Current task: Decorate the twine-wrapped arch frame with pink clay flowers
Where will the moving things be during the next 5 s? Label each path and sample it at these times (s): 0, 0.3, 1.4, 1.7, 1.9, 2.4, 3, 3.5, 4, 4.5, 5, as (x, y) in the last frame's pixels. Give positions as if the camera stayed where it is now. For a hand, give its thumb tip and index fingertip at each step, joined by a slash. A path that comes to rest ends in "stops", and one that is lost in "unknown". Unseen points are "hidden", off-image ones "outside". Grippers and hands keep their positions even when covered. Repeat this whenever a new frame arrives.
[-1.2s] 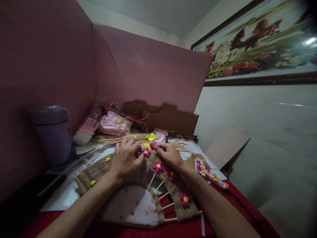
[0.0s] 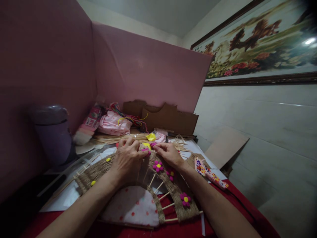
pink clay lump: hidden hidden (119, 135) (123, 136) (129, 139) (125, 135) (137, 141) (136, 141) (141, 146) stops
left hand: (144, 155)/(150, 154) (140, 151)/(146, 151) (128, 132)/(125, 131) (125, 128)/(132, 134) (130, 132)/(136, 133) (126, 130)/(129, 133) (138, 139)/(140, 136) (139, 142)/(138, 137) (143, 145)/(142, 144) (145, 146)/(143, 145) (146, 147)/(142, 148)
right hand: (153, 147)/(151, 150) (154, 147)/(151, 150) (177, 132)/(174, 135) (174, 134)/(172, 136) (173, 135)/(170, 137) (169, 139)/(167, 140) (162, 142)/(166, 144) (147, 142)/(144, 145) (144, 150)/(140, 148) (146, 152)/(142, 149) (147, 152)/(143, 152)

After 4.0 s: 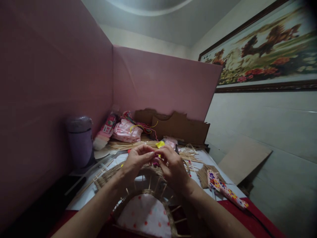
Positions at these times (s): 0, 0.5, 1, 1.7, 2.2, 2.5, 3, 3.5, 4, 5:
left hand: (156, 153)/(155, 152) (158, 155)/(156, 154) (159, 155)/(155, 156) (158, 155)/(155, 155) (158, 156)/(157, 155) (159, 155)/(158, 154) (159, 157)/(157, 153) (158, 158)/(156, 151) (160, 162)/(157, 157) (159, 154)/(157, 156)
right hand: (157, 158)/(154, 156) (159, 160)/(155, 157) (159, 160)/(156, 160) (159, 159)/(155, 158) (159, 160)/(156, 159) (161, 158)/(157, 158) (160, 160)/(156, 162) (159, 160)/(155, 159) (158, 164)/(157, 166) (160, 155)/(159, 154)

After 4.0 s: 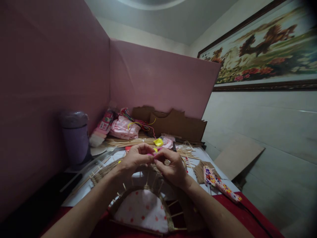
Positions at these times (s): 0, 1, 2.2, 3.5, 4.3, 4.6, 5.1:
pink clay lump: (152, 156) (153, 152) (153, 155) (149, 147) (147, 149) (145, 149) hidden
small pink clay petal: hidden hidden (156, 155) (154, 153) (157, 151) (158, 149) (157, 145)
left hand: (157, 158)/(155, 153) (157, 150)/(155, 152) (157, 152)/(154, 157) (151, 149)/(152, 144) (152, 144)/(151, 146) (155, 149)/(153, 149) (150, 142)/(151, 143)
right hand: (155, 160)/(154, 162) (157, 151)/(157, 150) (157, 155)/(156, 152) (157, 155)/(153, 152) (157, 153)/(157, 152) (157, 152)/(158, 151) (159, 150)/(156, 149)

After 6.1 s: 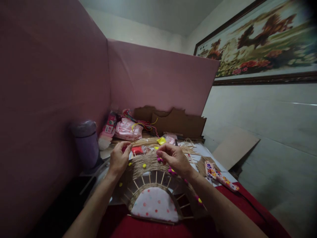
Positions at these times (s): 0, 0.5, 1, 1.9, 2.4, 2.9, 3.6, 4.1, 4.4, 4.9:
small pink clay petal: (158, 152) (152, 158) (152, 154) (145, 160) (145, 162) stops
left hand: (132, 145)/(132, 146) (135, 148)/(136, 147) (138, 151)/(138, 148) stops
right hand: (157, 153)/(158, 156) (151, 161)/(151, 158) (153, 157)/(150, 156) (149, 159)/(146, 162) (146, 161)/(145, 164) (148, 161)/(144, 164) (151, 162)/(146, 164) (151, 165)/(145, 165) stops

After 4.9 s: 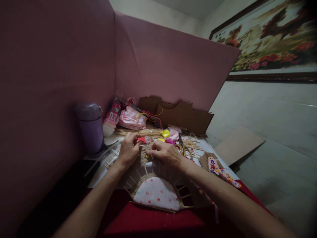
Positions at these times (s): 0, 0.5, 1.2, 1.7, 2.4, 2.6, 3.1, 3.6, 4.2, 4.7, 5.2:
pink clay lump: hidden hidden hidden (147, 140) (152, 145) (150, 144) (149, 147) hidden hidden hidden hidden
left hand: (140, 141)/(143, 138) (140, 141)/(143, 138) (137, 140)/(141, 135) (150, 141)/(151, 134) (153, 144)/(151, 144) (154, 145)/(150, 145) (153, 147)/(148, 146) (154, 145)/(154, 143) (155, 142)/(151, 148) (156, 144)/(152, 150) (154, 143)/(151, 148)
right hand: (153, 156)/(147, 153) (152, 155)/(150, 154) (163, 151)/(154, 149) (155, 145)/(152, 141) (154, 146)/(151, 147) (154, 148)/(151, 150) (153, 150)/(152, 151) (157, 145)/(158, 144) (155, 146)/(154, 142) (158, 146)/(154, 147) (157, 146)/(154, 147)

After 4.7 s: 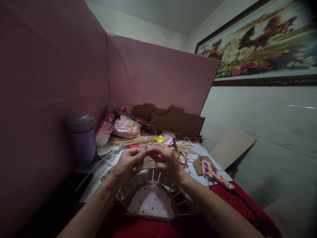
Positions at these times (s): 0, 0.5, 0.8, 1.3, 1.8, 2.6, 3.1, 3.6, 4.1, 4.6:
pink clay lump: hidden hidden hidden hidden hidden hidden (133, 157) (137, 151) (142, 152) (145, 149)
left hand: (147, 151)/(144, 158) (146, 151)/(144, 155) (147, 153)/(144, 158) (147, 153)/(143, 161) (149, 155)/(147, 158) (149, 154)/(145, 158) (137, 150)/(139, 149) (141, 151)/(141, 146) (141, 147)/(146, 147) (143, 153)/(141, 143)

